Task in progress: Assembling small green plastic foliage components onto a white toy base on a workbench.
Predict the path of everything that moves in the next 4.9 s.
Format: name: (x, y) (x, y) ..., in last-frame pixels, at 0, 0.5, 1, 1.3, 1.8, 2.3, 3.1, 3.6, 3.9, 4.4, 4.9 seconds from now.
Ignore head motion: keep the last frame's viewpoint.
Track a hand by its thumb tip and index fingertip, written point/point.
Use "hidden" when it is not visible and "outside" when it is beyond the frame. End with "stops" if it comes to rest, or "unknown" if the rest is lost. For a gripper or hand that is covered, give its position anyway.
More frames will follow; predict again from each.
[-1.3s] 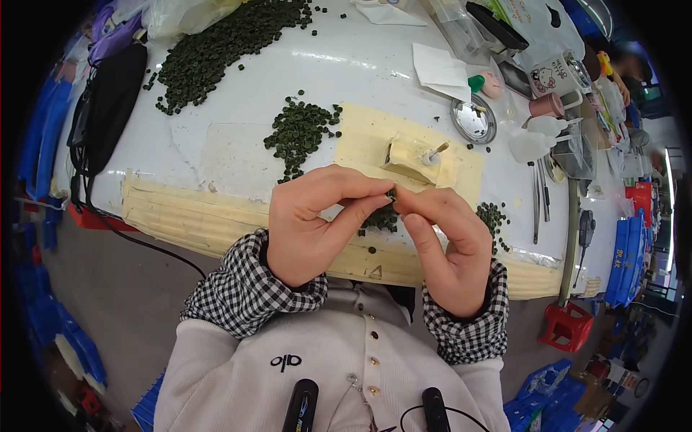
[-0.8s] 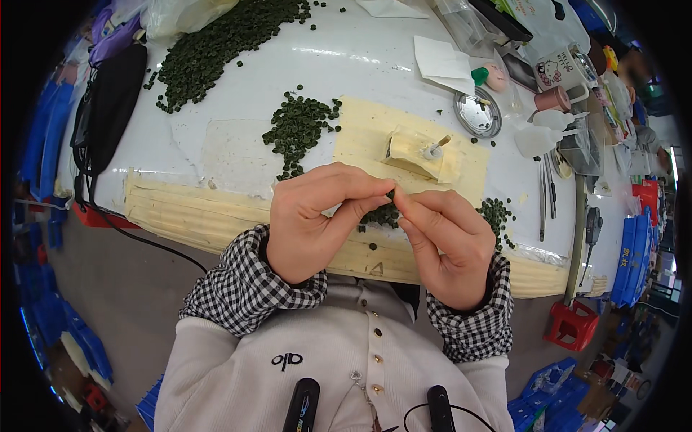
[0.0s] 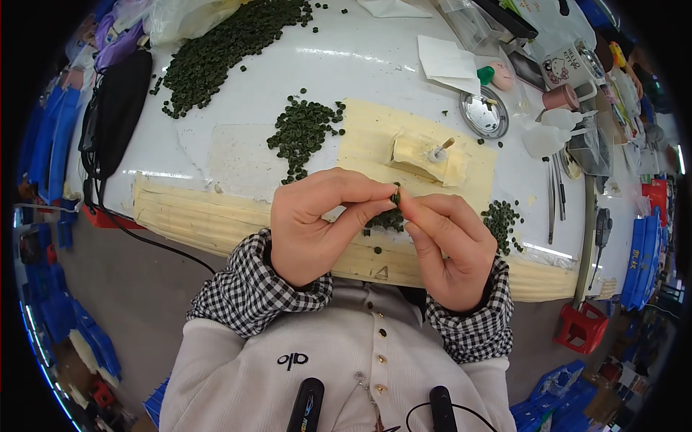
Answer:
small dark green plastic cap: (396, 199) (395, 201) (362, 199) hidden hidden hidden hidden hidden hidden hidden hidden
left hand: (375, 205)/(387, 190) (374, 207)/(390, 190) (343, 206)/(353, 193) (340, 212)/(352, 196) outside outside (304, 205)/(302, 182) (303, 187)/(300, 176) (291, 187)/(287, 179) (281, 188)/(277, 185) (276, 184)/(276, 173)
right hand: (408, 227)/(403, 191) (408, 227)/(402, 194) (496, 232)/(500, 219) (467, 250)/(472, 238) (459, 262)/(463, 251) (453, 260)/(458, 252) (455, 250)/(457, 241) (453, 248)/(456, 239) (459, 248)/(464, 240) (496, 249)/(504, 239) (465, 241)/(471, 231)

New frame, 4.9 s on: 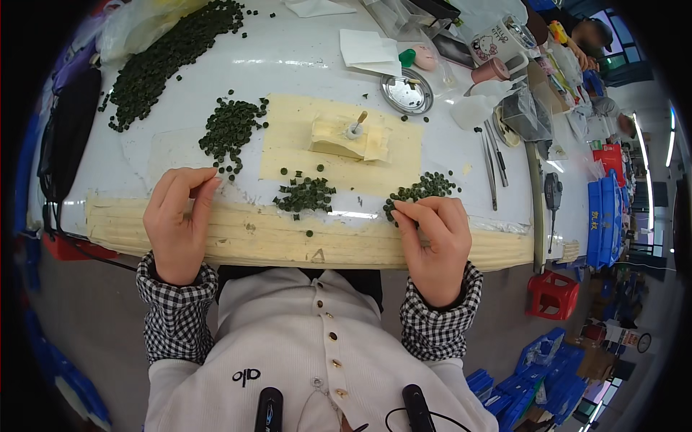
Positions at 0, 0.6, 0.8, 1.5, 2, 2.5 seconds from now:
small dark green plastic cap: hidden (251, 174) (268, 176) (341, 203) (339, 199) (330, 194)
left hand: (208, 182)/(208, 170) (231, 181)/(253, 158) (251, 182)/(270, 159) (328, 215)/(337, 194) (325, 216)/(333, 188) (313, 208)/(324, 187)
right hand: (401, 216)/(405, 204) (394, 217)/(397, 205) (394, 214)/(398, 205) (348, 207)/(350, 191) (345, 210)/(347, 191) (334, 223)/(332, 194)

